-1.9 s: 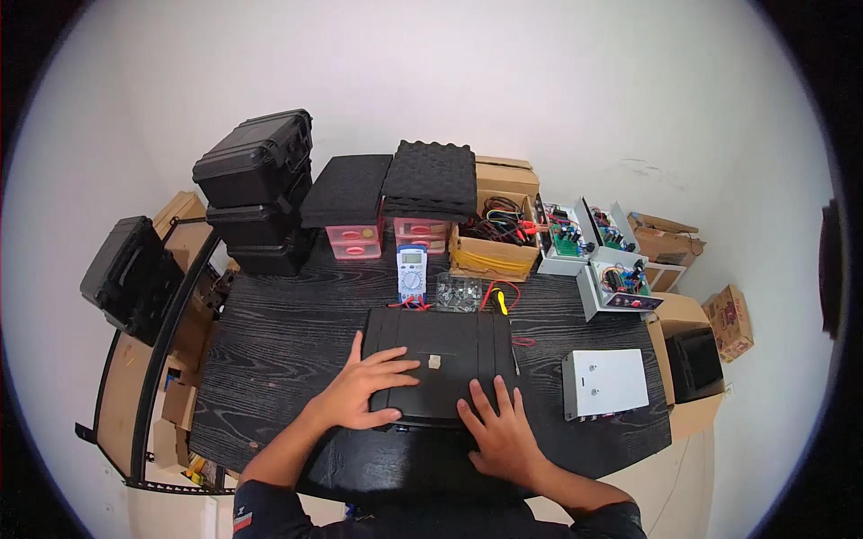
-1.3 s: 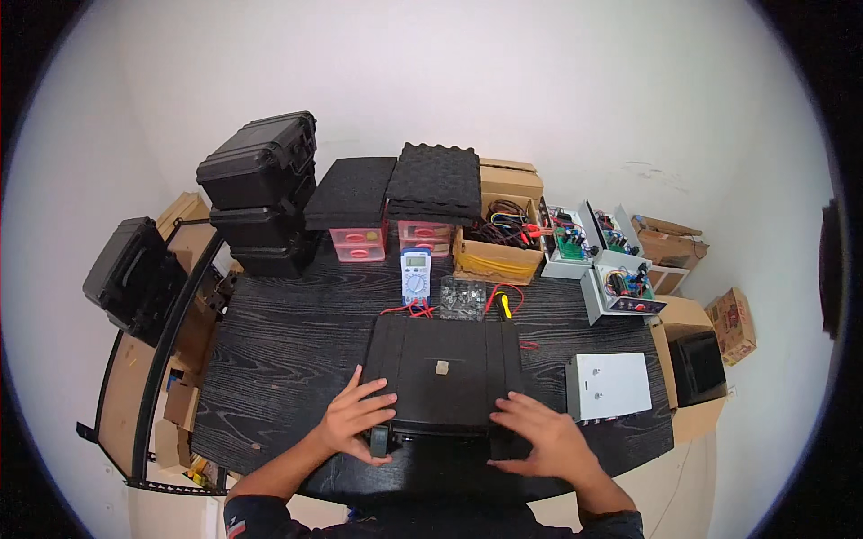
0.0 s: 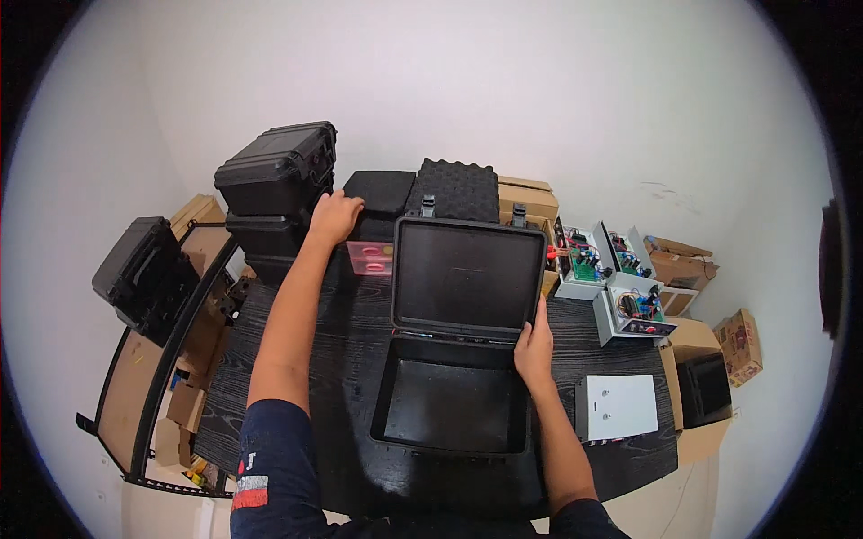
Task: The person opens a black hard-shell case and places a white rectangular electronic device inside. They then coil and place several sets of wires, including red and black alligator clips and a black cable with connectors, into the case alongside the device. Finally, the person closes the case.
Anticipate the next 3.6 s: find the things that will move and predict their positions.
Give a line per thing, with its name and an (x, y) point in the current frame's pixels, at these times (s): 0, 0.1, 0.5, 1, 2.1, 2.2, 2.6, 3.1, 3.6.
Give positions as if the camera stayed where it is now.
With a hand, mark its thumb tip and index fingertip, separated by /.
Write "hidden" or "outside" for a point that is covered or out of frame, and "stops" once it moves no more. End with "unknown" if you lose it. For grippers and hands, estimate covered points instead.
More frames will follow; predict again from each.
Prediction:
flat black foam sheet: (374, 195) (372, 190) (421, 196) (465, 376) (458, 399) (457, 398) (465, 407) stops
egg-crate foam sheet: (456, 189) (456, 189) (456, 189) (456, 189) (453, 187) (453, 187) (453, 187) (467, 109) (464, 272)
left hand: (359, 209)/(361, 202) (348, 186)/(347, 183) (330, 241)/(342, 214) (420, 386)/(413, 383) (424, 419)/(421, 396) (424, 419)/(421, 396) (425, 419)/(423, 395) (425, 418)/(422, 396) (438, 366)/(430, 325)
right hand: (529, 324)/(545, 291) (527, 325)/(541, 292) (527, 324)/(542, 292) (534, 204)/(534, 191) (480, 218)/(494, 203) (481, 219)/(495, 202) (483, 203)/(496, 186) (509, 133)/(510, 117) (546, 233)/(539, 231)

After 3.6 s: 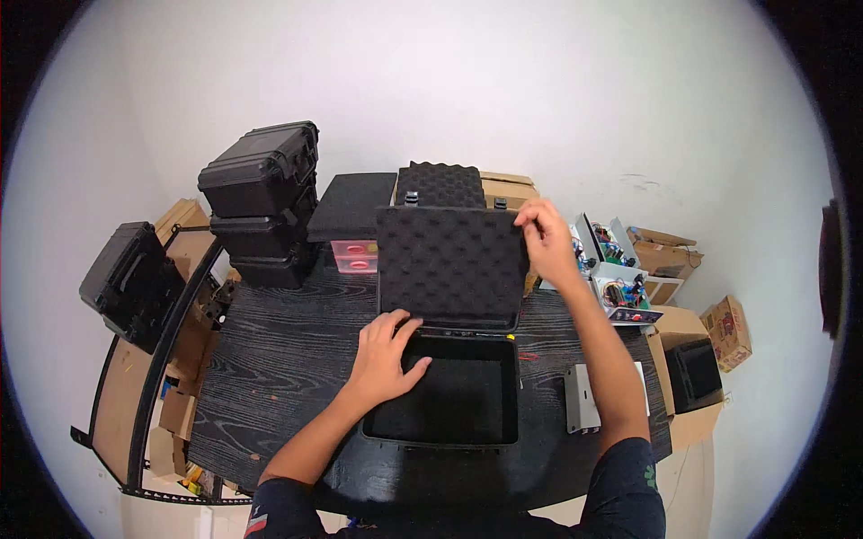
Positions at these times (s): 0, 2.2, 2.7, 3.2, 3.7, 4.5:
black foam frame insert: (693, 373) (695, 367) (708, 315) (530, 282) (442, 320) (450, 375)
left hand: (426, 360)/(417, 320) (399, 373)/(404, 326) (416, 372)/(416, 326) (453, 428)/(419, 330) (395, 366)/(338, 310) (392, 382)/(365, 327)
right hand: (528, 225)/(522, 223) (678, 391)/(687, 379) (680, 336)/(694, 326) (512, 397)/(529, 380) (509, 345)/(526, 307) (520, 391)/(526, 359)

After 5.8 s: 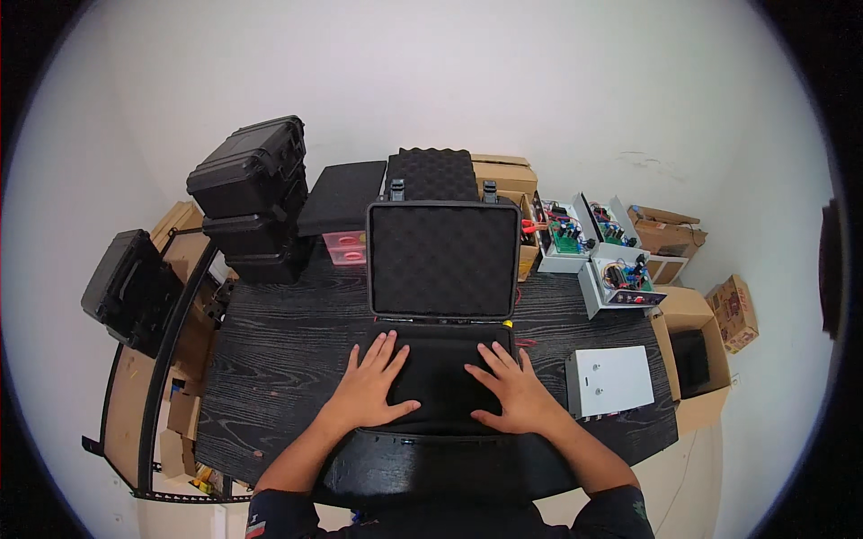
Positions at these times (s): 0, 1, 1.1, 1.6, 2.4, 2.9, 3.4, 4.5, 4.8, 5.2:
white rectangular electronic device: (611, 380) (607, 382) (607, 380) (503, 354) (452, 382) (444, 383) stops
left hand: (418, 406)/(404, 347) (432, 429)/(440, 402) (418, 405)/(421, 373) (390, 382)/(392, 341) (384, 378)/(386, 338) (385, 379)/(387, 339) (417, 424)/(432, 362) (414, 415)/(449, 352) (416, 421)/(448, 355) (423, 434)/(438, 357)
right hand: (474, 415)/(470, 367) (617, 419)/(595, 359) (615, 418)/(596, 358) (534, 417)/(516, 315) (454, 415)/(430, 345) (445, 423)/(422, 358) (453, 428)/(444, 394) (495, 446)/(497, 431) (496, 447)/(496, 433) (494, 445)/(496, 418)

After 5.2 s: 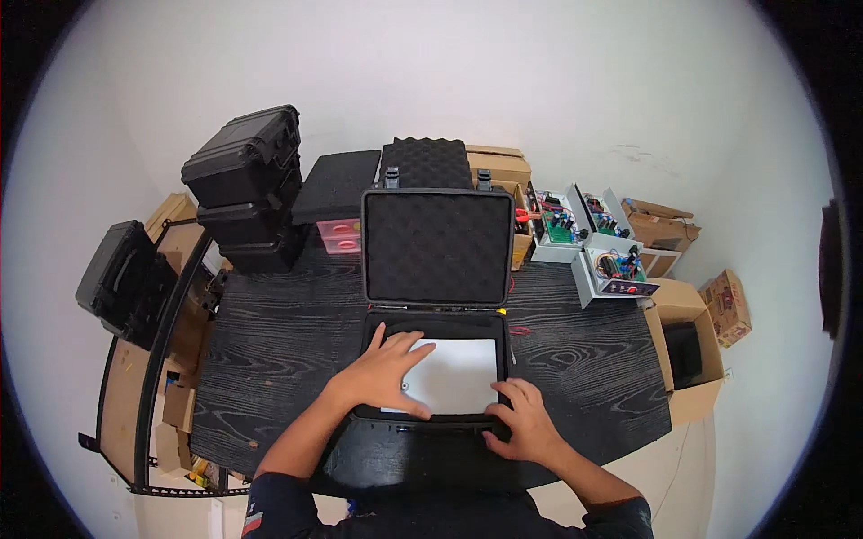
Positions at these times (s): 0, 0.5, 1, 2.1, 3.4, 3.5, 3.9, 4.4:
red and black alligator clip leads: hidden hidden (518, 214) (524, 290) (456, 283) (456, 283) (463, 294) (461, 300)
left hand: (418, 422)/(433, 345) (415, 431)/(412, 346) (416, 429)/(415, 348) (471, 358)/(464, 285) (413, 314)/(445, 327) (418, 314)/(448, 328) (425, 315)/(455, 331) (420, 328)/(463, 332)
right hand: (489, 433)/(491, 406) (489, 415)/(490, 375) (517, 217)/(514, 209) (560, 292)/(554, 289) (517, 218)/(515, 210) (516, 214)/(515, 206) (575, 200)/(575, 191) (526, 313)/(525, 289)

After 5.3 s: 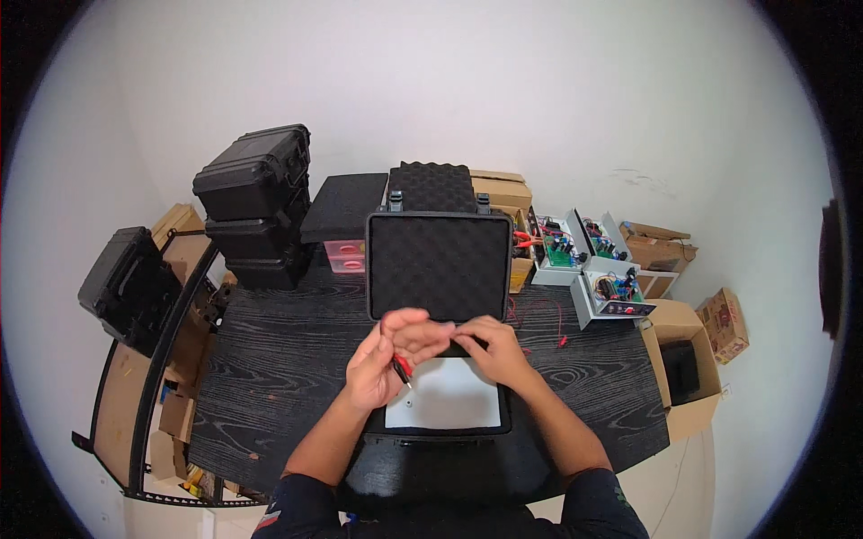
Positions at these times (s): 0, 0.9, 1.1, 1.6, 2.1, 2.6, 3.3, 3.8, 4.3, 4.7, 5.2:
red and black alligator clip leads: (456, 334) (454, 352) (438, 343) (434, 351) (457, 366) (460, 374) (426, 334) (437, 333) (416, 320) (459, 347) (428, 346)
left hand: (377, 333)/(418, 308) (442, 376)/(458, 398) (412, 338)/(440, 319) (435, 328)/(444, 308) (461, 378)/(463, 403) (460, 389)/(461, 409) (384, 342)/(387, 373) (382, 338)/(387, 370) (358, 304)/(378, 276) (460, 349)/(468, 359) (401, 330)/(414, 380)
right hand: (461, 338)/(459, 332) (468, 353)/(465, 348) (457, 361)/(453, 363) (458, 382)/(457, 384) (474, 356)/(476, 348) (472, 356)/(476, 362) (490, 339)/(487, 323) (540, 325)/(531, 351) (501, 349)/(504, 351) (486, 352)/(482, 364) (474, 361)/(471, 361)

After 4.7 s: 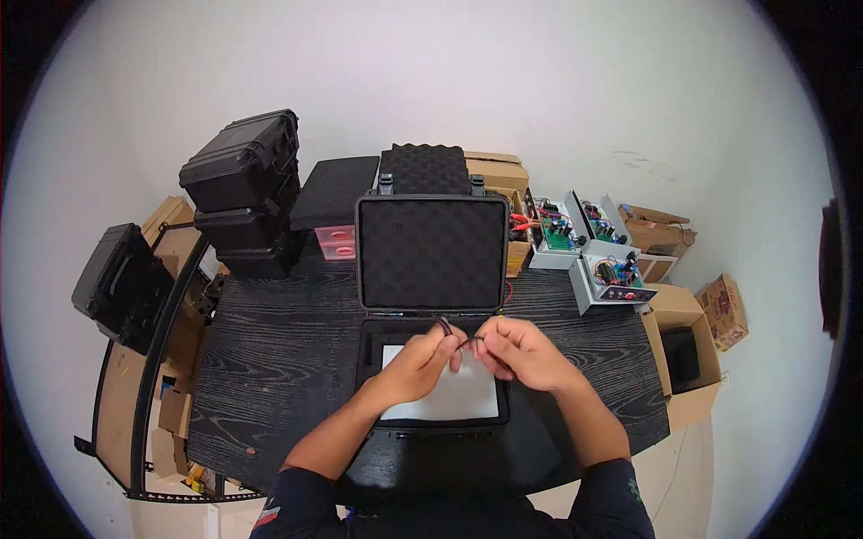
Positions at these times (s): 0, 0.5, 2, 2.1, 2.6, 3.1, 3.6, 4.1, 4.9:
red and black alligator clip leads: (454, 336) (422, 336) (405, 300) (393, 312) (455, 350) (430, 354) (409, 325) (437, 335) (442, 370)
left hand: (455, 338)/(464, 348) (393, 320)/(407, 373) (348, 293)/(378, 296) (338, 288)/(370, 273) (454, 341)/(463, 362) (409, 341)/(428, 395) (387, 311)/(409, 284) (442, 330)/(459, 322) (446, 349)/(457, 383)
right hand: (482, 341)/(478, 354) (470, 350)/(467, 351) (516, 326)/(524, 339) (490, 359)/(498, 367) (476, 344)/(479, 374) (464, 343)/(467, 348) (448, 358)/(431, 355) (450, 356)/(452, 345) (457, 373)/(443, 352)

